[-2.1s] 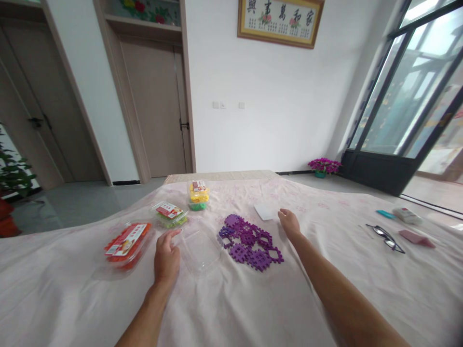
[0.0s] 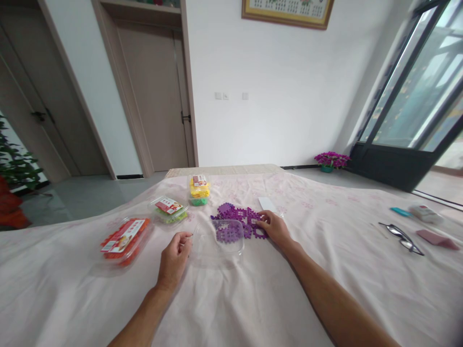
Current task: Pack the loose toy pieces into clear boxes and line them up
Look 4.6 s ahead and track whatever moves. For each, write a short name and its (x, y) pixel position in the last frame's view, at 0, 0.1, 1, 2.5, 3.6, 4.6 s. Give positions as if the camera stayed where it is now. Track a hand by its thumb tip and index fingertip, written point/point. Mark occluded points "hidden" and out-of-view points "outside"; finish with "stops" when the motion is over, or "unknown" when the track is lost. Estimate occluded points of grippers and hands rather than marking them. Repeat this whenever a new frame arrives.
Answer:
purple square frame piece: (259, 229) (260, 229) (199, 240) stops
purple toothed square piece: hidden hidden (252, 217) (254, 218) (255, 220) (224, 223)
left hand: (190, 240)/(190, 236) (193, 241)/(191, 235) (184, 238)/(181, 233) (184, 237)/(182, 235) (189, 237)/(184, 231) (188, 238)/(185, 230)
right hand: (258, 221)/(258, 216) (261, 218)/(260, 215) (257, 218)/(254, 214) (260, 214)/(259, 213) (252, 222)/(256, 215) (236, 218)/(232, 217)

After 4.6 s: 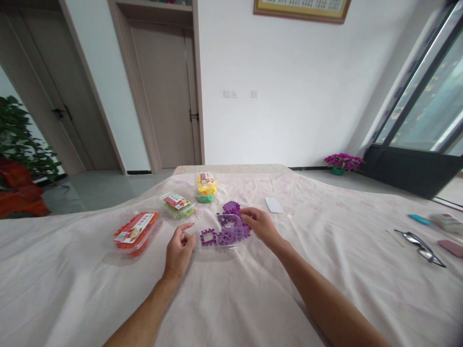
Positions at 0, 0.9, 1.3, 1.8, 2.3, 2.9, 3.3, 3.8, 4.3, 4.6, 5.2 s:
purple toothed toy piece: hidden (257, 217) (255, 219) (258, 214) (223, 222) (208, 236) hidden hidden hidden hidden hidden
purple toothed ring piece: hidden hidden hidden hidden hidden (241, 216) (230, 228) (225, 239) (228, 241) (228, 241) hidden
left hand: (196, 234)/(192, 226) (192, 233)/(189, 228) (192, 233)/(190, 228) (193, 233)/(191, 227) (197, 234)/(195, 227) (191, 236)/(192, 229) (209, 239)/(213, 237) (221, 252)/(221, 252) (217, 250)/(218, 252) (217, 250)/(220, 250) (206, 240)/(209, 239)
right hand: (243, 217)/(239, 216) (261, 218)/(263, 219) (259, 222)/(260, 219) (256, 217)/(258, 219) (227, 226)/(227, 222) (246, 214)/(242, 212) (234, 217)/(230, 213) (229, 241)/(223, 237) (230, 226)/(231, 234) (231, 224)/(231, 231) (247, 210)/(244, 212)

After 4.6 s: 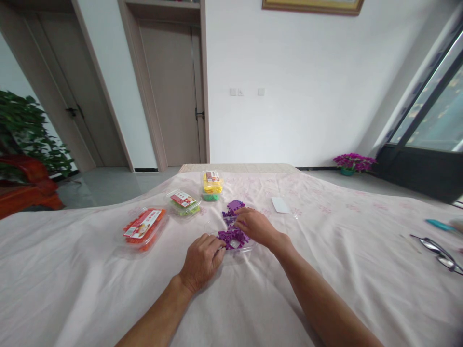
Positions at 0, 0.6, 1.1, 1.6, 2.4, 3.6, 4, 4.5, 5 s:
clear plastic clamshell box: (230, 241) (220, 232) (216, 231) (215, 230) (218, 232) (209, 229) (207, 228) (209, 229) (224, 236)
purple lattice toy piece: hidden hidden (243, 233) (251, 217) (237, 209) hidden hidden hidden hidden
purple toothed toy piece: hidden hidden hidden hidden hidden (248, 216) (249, 215) (248, 215) (227, 220)
left hand: (223, 248)/(226, 248) (212, 238)/(215, 237) (195, 231)/(193, 219) (194, 229)/(189, 220) (196, 229)/(191, 219) (196, 229)/(194, 219) (193, 228)/(188, 218) (192, 232)/(190, 218) (206, 235)/(206, 223)
right hand: (237, 223)/(237, 230) (254, 210)/(250, 211) (245, 235)/(250, 228) (252, 216)/(253, 213) (238, 210)/(239, 208) (252, 237)/(251, 224) (254, 221)/(255, 216) (254, 218)/(254, 218) (235, 221)/(233, 220)

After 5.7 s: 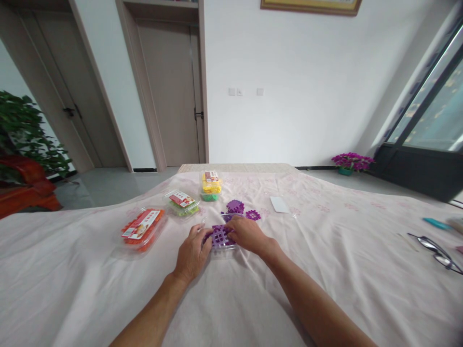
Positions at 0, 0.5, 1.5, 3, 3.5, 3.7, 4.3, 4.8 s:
clear plastic clamshell box: (226, 238) (228, 236) (220, 231) stops
purple toothed plate piece: (245, 234) (245, 234) (255, 221) (226, 227) (226, 227) (226, 227) hidden hidden
purple gear piece: hidden hidden hidden (255, 250) (251, 216) (242, 214) (224, 226) (224, 226)
left hand: (209, 237)/(213, 232) (208, 236)/(210, 225) (212, 239)/(213, 241) (201, 231)/(198, 220) stops
right hand: (232, 234)/(227, 232) (245, 215)/(239, 212) (260, 219)/(260, 219) (252, 253)/(249, 237) (254, 214)/(254, 215) (245, 210)/(244, 210) (248, 222)/(250, 212) (261, 210)/(260, 214)

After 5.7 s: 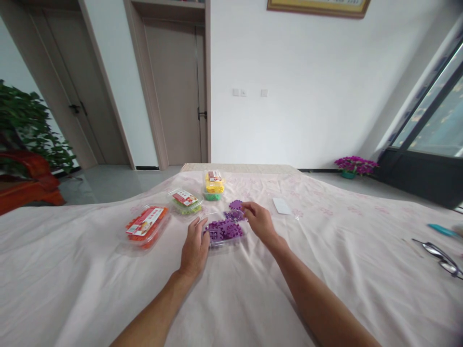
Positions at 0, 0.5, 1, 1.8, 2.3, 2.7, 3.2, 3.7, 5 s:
clear plastic clamshell box: (224, 232) (210, 230) (210, 230) (221, 233) (220, 234) (221, 234) (220, 234) (220, 234) (224, 235)
purple toothed toy piece: hidden (238, 213) (236, 213) (252, 216) (243, 217) (230, 228) hidden hidden hidden
dark purple gear ring piece: hidden hidden hidden (242, 220) (242, 220) (242, 220) (242, 220) (241, 221) (224, 225)
left hand: (205, 233)/(206, 220) (188, 232)/(187, 218) (190, 230)/(188, 217) (200, 228)/(200, 219) (200, 228)/(201, 219) (200, 229)/(201, 219) (198, 232)/(196, 219) (199, 228)/(197, 219) (201, 230)/(203, 219)
right hand: (246, 212)/(239, 207) (239, 224)/(238, 208) (236, 220)/(233, 212) (259, 216)/(257, 212) (242, 216)/(239, 212) (236, 223)/(234, 216) (249, 215)/(246, 213) (249, 223)/(246, 225) (235, 223)/(229, 222)

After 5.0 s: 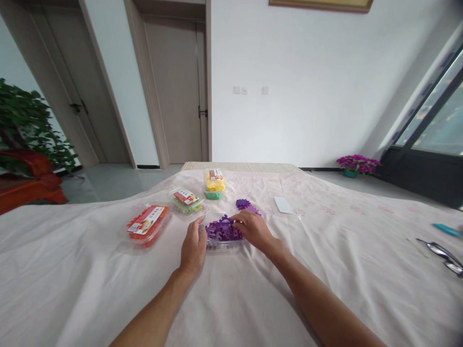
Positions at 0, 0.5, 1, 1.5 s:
dark purple gear ring piece: (225, 224) (227, 220) (232, 216) (235, 221)
left hand: (203, 229)/(204, 218) (205, 232)/(212, 221) (232, 228)/(224, 229) (232, 232)/(230, 230)
right hand: (236, 222)/(230, 221) (238, 220)/(233, 220) (243, 216)/(238, 215) (243, 217)/(240, 220)

